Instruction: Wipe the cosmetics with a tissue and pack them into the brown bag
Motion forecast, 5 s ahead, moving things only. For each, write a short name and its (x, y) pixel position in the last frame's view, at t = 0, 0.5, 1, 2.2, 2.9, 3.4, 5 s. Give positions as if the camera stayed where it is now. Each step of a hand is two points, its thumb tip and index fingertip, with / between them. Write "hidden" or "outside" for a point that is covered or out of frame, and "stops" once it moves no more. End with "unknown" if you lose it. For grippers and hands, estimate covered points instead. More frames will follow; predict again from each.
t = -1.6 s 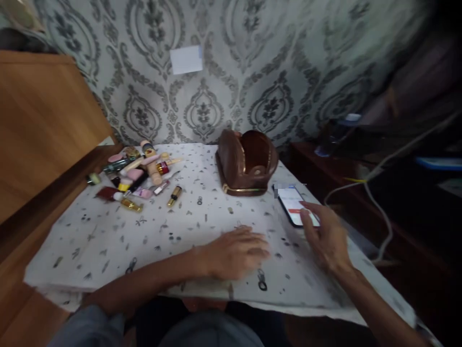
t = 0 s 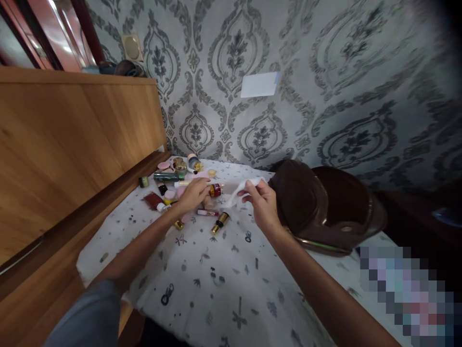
white tissue: (243, 190) (201, 220) (147, 183) (175, 151) (169, 163) (165, 173) hidden
red jar with gold lid: hidden hidden hidden (183, 151) (247, 245) stops
small black and gold cosmetic bottle: (220, 223) (219, 224) (219, 201) stops
left hand: (209, 188)/(213, 183) (191, 213)/(200, 208) (146, 182)/(151, 180) (183, 146)/(180, 148) unknown
right hand: (245, 182)/(244, 187) (218, 229)/(218, 222) (217, 207)/(215, 198) (221, 203)/(220, 198) (237, 250)/(242, 234) (236, 249)/(241, 233) (239, 253)/(242, 235)

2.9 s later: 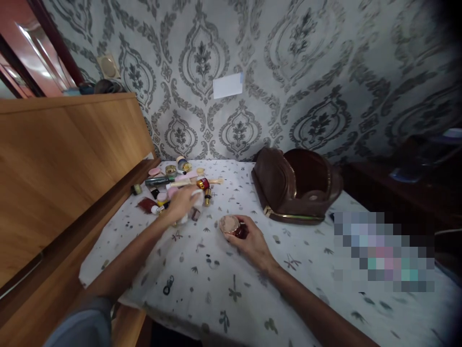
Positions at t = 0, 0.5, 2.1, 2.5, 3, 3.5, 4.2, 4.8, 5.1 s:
white tissue: (158, 168) (156, 178) hidden (197, 185) (233, 239) (218, 237) (228, 235) (229, 241) (222, 237)
right hand: (226, 233)/(229, 220) (225, 233)/(229, 219) (228, 235)/(229, 220) (227, 238)/(227, 217) (228, 241)/(226, 230) (223, 244)/(226, 220) (232, 235)/(234, 214) (239, 241)/(233, 211) (232, 246)/(225, 216)

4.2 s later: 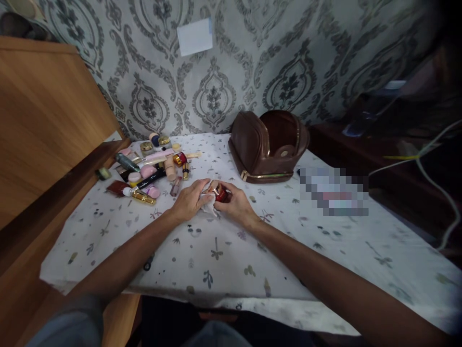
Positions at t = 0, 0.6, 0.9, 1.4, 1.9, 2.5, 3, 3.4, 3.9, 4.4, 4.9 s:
white tissue: (208, 201) (209, 206) (201, 204) (193, 196) (208, 208) (193, 187) (199, 215) (197, 215) (195, 202) (193, 192) (191, 182)
red jar with gold lid: (221, 194) (217, 199) (212, 202) (206, 197) (210, 191) (206, 200) (214, 200) (212, 192) (218, 184) (225, 178) (214, 188)
left hand: (211, 193)/(212, 181) (211, 190)/(210, 192) (205, 183)/(197, 193) (198, 174)/(195, 194) (213, 194)/(204, 190) (195, 172)/(201, 179) (211, 189)/(217, 192) (215, 207)/(220, 179) (200, 180)/(204, 177) (205, 222)/(213, 193) (195, 182)/(201, 174)
right hand: (212, 201)/(212, 181) (219, 206)/(211, 177) (212, 211)/(202, 182) (203, 212)/(208, 179) (209, 202)/(211, 190) (209, 200)/(205, 192) (205, 212)/(206, 195) (215, 190)/(213, 187) (221, 184)/(221, 179) (231, 175)/(224, 175) (218, 188)/(213, 181)

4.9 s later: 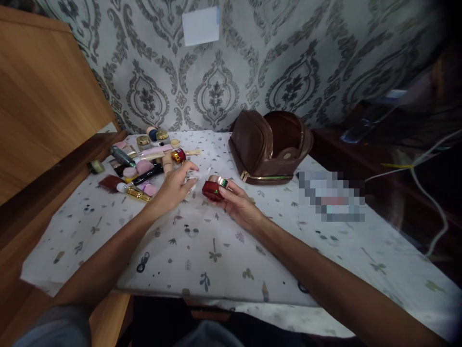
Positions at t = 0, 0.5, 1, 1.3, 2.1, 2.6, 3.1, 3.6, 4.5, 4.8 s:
white tissue: (191, 180) (212, 184) (192, 185) (195, 182) (200, 186) (200, 187) (207, 189) (208, 192) (204, 189) (205, 188)
red jar with gold lid: (214, 188) (215, 195) (214, 192) (213, 194) (216, 189) (217, 196) (218, 200) (217, 200) (212, 199) (211, 199)
left hand: (195, 180)/(201, 172) (213, 194)/(217, 183) (196, 170)/(197, 187) (201, 178)/(201, 172) (207, 184)/(206, 174) (209, 183)/(210, 181) (216, 198)/(222, 182) (214, 194)/(221, 188) (208, 189)/(211, 188) (208, 188)/(213, 187)
right hand: (219, 188)/(214, 180) (217, 189)/(213, 187) (210, 200)/(209, 186) (212, 199)/(211, 184) (224, 180)/(214, 181) (222, 183)/(214, 186) (220, 184)/(214, 194) (218, 184)/(214, 191) (212, 190)/(214, 193) (212, 195)/(210, 184)

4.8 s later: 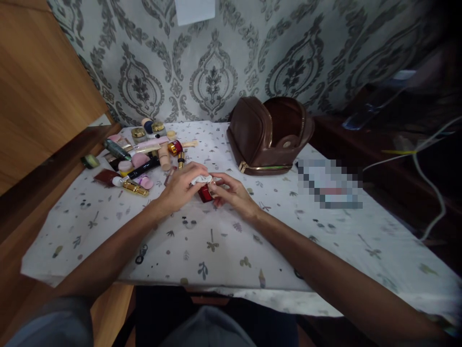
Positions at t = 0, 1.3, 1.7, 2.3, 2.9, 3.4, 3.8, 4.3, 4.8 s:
red jar with gold lid: (208, 191) (210, 182) (211, 185) (211, 181) (214, 181) stops
right hand: (209, 186)/(208, 176) (209, 188)/(215, 172) (213, 180)/(219, 181) (212, 186)/(217, 171) (216, 177)/(220, 178) (213, 183)/(218, 175) (219, 172)/(223, 177) stops

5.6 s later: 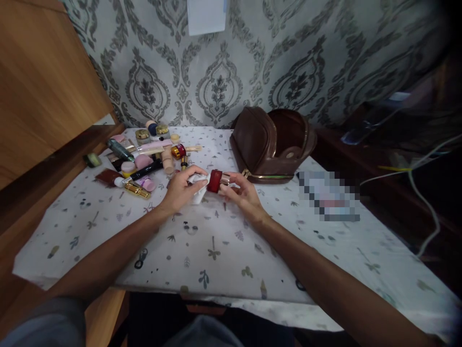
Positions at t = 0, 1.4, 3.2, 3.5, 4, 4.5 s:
white tissue: (199, 187) (207, 200) (210, 201) (209, 203) (207, 203) (204, 203)
red jar with gold lid: (218, 181) (262, 146) hidden hidden hidden hidden
left hand: (206, 181)/(206, 177) (218, 187)/(216, 192) (221, 187)/(217, 195) (223, 190)/(218, 196) (221, 192)/(218, 195) (217, 192)/(218, 197)
right hand: (220, 186)/(223, 177) (264, 162)/(278, 134) (260, 113)/(258, 118) (275, 123)/(274, 133) (263, 151)/(269, 142) (263, 153)/(268, 147)

